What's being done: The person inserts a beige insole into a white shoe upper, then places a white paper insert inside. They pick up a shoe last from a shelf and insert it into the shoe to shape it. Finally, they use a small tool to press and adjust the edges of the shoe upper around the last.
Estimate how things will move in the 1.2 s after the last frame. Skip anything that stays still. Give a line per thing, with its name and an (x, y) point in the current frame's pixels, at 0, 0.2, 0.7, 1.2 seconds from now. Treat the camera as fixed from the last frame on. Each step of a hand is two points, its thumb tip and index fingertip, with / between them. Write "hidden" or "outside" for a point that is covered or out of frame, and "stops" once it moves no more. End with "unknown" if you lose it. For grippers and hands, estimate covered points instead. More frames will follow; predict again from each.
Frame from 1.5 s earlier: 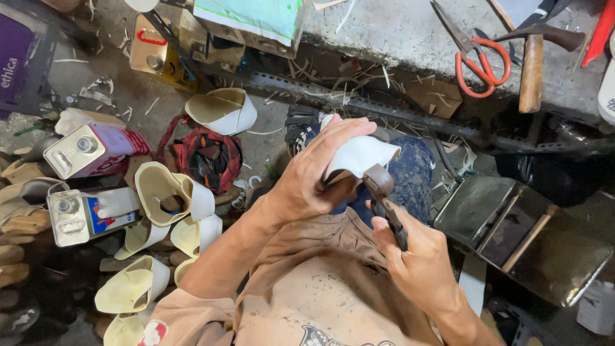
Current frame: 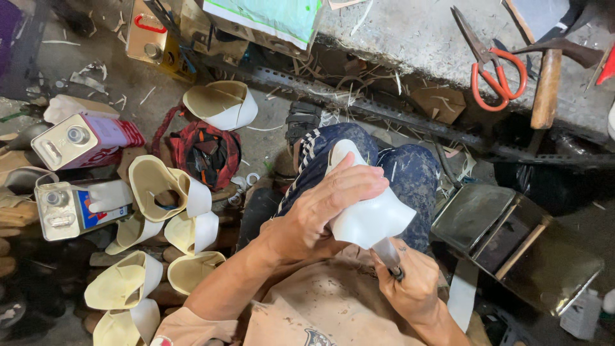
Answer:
white shoe upper on a last: (368, 209) (367, 173) (360, 156) (349, 192)
metal lasting pliers: (389, 258) (387, 219) (380, 205) (371, 234)
left hand: (362, 253)/(378, 194) (363, 198)/(372, 153) (355, 181)/(363, 134) (363, 216)/(364, 169)
right hand: (379, 261)/(383, 255) (381, 242)/(390, 243) (375, 240)/(374, 254) (371, 254)/(364, 243)

